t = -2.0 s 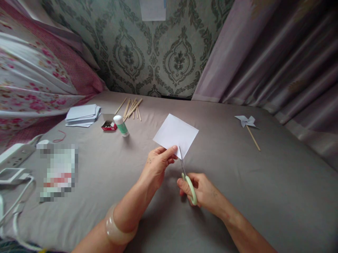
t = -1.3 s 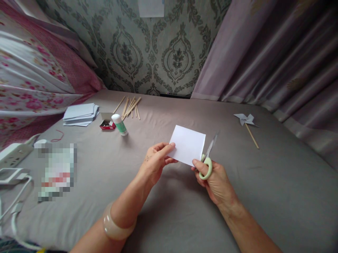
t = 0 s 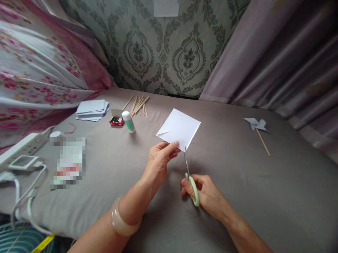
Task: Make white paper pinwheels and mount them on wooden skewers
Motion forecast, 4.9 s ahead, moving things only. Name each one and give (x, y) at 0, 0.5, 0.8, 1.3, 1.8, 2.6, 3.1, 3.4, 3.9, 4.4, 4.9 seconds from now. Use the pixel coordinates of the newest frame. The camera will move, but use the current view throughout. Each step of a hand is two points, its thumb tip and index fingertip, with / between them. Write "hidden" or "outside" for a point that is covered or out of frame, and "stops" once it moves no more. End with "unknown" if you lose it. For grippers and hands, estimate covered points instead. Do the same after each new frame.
white paper square: (179, 129) (183, 132) (183, 132) (183, 129) (189, 132) (193, 136) (189, 135) (183, 141) (198, 146) (197, 146) (172, 127)
green-handled scissors: (189, 175) (191, 174) (191, 173) (191, 172) (194, 171) (196, 169) (193, 172) (223, 156) (221, 157) (217, 163) (195, 171)
left hand: (181, 143)/(177, 147) (183, 144)/(180, 147) (183, 144)/(181, 147) (182, 143)/(180, 147) (187, 147)/(184, 152) (191, 151)/(188, 156) (187, 149)/(185, 151) (181, 150)/(182, 145) (185, 145)/(185, 148) (202, 161)/(200, 162) (178, 141)/(174, 145)
right hand: (179, 180)/(184, 196) (181, 179)/(188, 195) (180, 179)/(189, 194) (180, 177)/(192, 192) (182, 175)/(192, 190) (185, 171)/(194, 188) (183, 175)/(191, 189) (213, 156)/(205, 162) (204, 160)/(213, 170) (200, 162)/(205, 173) (187, 173)/(186, 185)

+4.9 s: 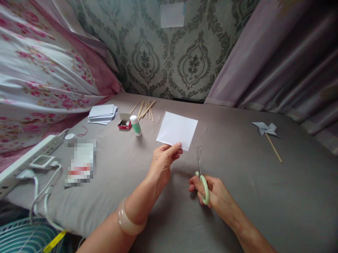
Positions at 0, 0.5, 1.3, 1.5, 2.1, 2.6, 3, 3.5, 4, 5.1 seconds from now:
white paper square: (177, 131) (183, 136) (185, 136) (185, 136) (189, 137) (191, 138) (194, 140) (184, 135) (199, 153) (182, 132)
green-handled scissors: (201, 175) (195, 179) (196, 177) (196, 177) (197, 176) (199, 175) (200, 174) (200, 176) (232, 159) (207, 170)
left hand: (184, 144)/(179, 148) (187, 149)/(183, 151) (188, 150)/(185, 153) (188, 150)/(184, 153) (190, 151)/(188, 155) (192, 153)/(189, 158) (195, 155)/(192, 161) (186, 151)/(183, 153) (188, 162)/(192, 163) (186, 146)/(180, 150)
right hand: (193, 177)/(191, 189) (185, 185)/(193, 200) (186, 181)/(196, 197) (186, 181)/(197, 197) (187, 181)/(197, 196) (188, 179)/(200, 196) (189, 179)/(199, 195) (190, 181)/(197, 190) (220, 160)/(223, 176) (198, 171)/(194, 180)

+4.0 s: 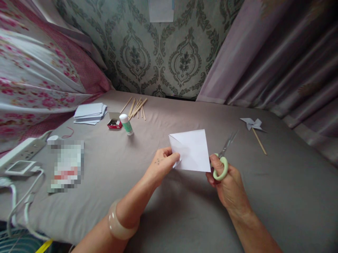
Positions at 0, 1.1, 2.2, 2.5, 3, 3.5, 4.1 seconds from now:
white paper square: (191, 150) (173, 130) (178, 132) (178, 132) (177, 133) (177, 132) (180, 135)
green-handled scissors: (222, 155) (199, 166) (187, 174) (188, 174) (188, 173) stops
left hand: (180, 159)/(184, 161) (177, 144)/(172, 148) (180, 146)/(175, 150) (179, 146)/(175, 150) (179, 146)/(175, 151) (180, 146)/(175, 151) (183, 148)/(179, 152)
right hand: (210, 156)/(214, 171) (190, 168)/(187, 177) (179, 180)/(188, 194) (179, 179)/(188, 193) (179, 178)/(189, 192) (178, 178)/(190, 192) (180, 176)/(192, 191)

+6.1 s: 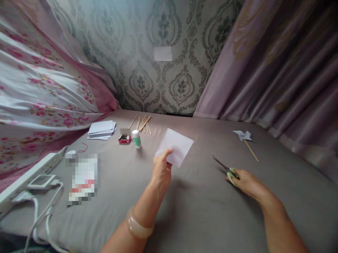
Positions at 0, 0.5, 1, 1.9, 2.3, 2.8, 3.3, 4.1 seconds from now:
white paper square: (175, 147) (170, 149) (154, 152) (122, 147) (131, 146) (172, 140) (175, 146) (177, 149)
green-handled scissors: (228, 169) (226, 172) (231, 174) stops
green and white glue stick: (137, 139) (137, 139) (137, 139) (141, 145) (152, 148) (223, 134) (206, 135) (186, 143)
left hand: (173, 149)/(170, 147) (168, 151)/(164, 146) (153, 152)/(150, 148) (123, 148)/(118, 146) (132, 147)/(128, 144) (170, 142)/(166, 138) (175, 150)/(171, 149) (177, 152)/(176, 150)
right hand: (226, 176)/(229, 179) (235, 178)/(232, 180) (227, 173)/(233, 180) (137, 148)/(138, 146) (159, 145)/(160, 147) (225, 126)/(220, 131) (219, 127)/(217, 129) (188, 147)/(187, 135)

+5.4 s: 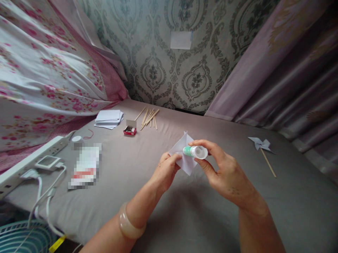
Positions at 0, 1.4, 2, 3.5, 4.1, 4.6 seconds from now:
green and white glue stick: (193, 152) (199, 147) (220, 143) (196, 152) (198, 147) (200, 149)
left hand: (185, 156)/(186, 155) (183, 153)/(183, 152) (180, 152)/(179, 149) (186, 153)/(187, 150) (188, 154)/(189, 154) (189, 155)/(190, 157)
right hand: (198, 158)/(192, 146) (200, 149)/(204, 140) (225, 144)/(235, 133) (199, 158)/(194, 147) (196, 150)/(205, 142) (199, 153)/(205, 143)

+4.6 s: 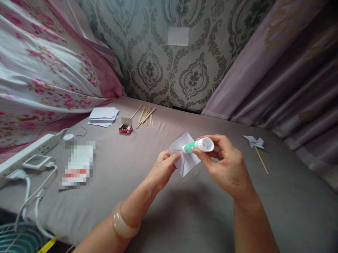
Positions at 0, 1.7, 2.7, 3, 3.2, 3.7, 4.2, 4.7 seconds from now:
white paper square: (185, 153) (174, 138) (174, 140) (179, 145) (186, 150) (192, 158) (198, 161) (204, 164)
green and white glue stick: (195, 147) hidden (136, 127) stops
left hand: (185, 153)/(186, 156) (164, 146)/(167, 131) (168, 146)/(170, 132) (177, 149)/(177, 136) (185, 155)/(183, 141) (191, 163)/(191, 153) (198, 167)/(198, 157) (204, 173)/(203, 167)

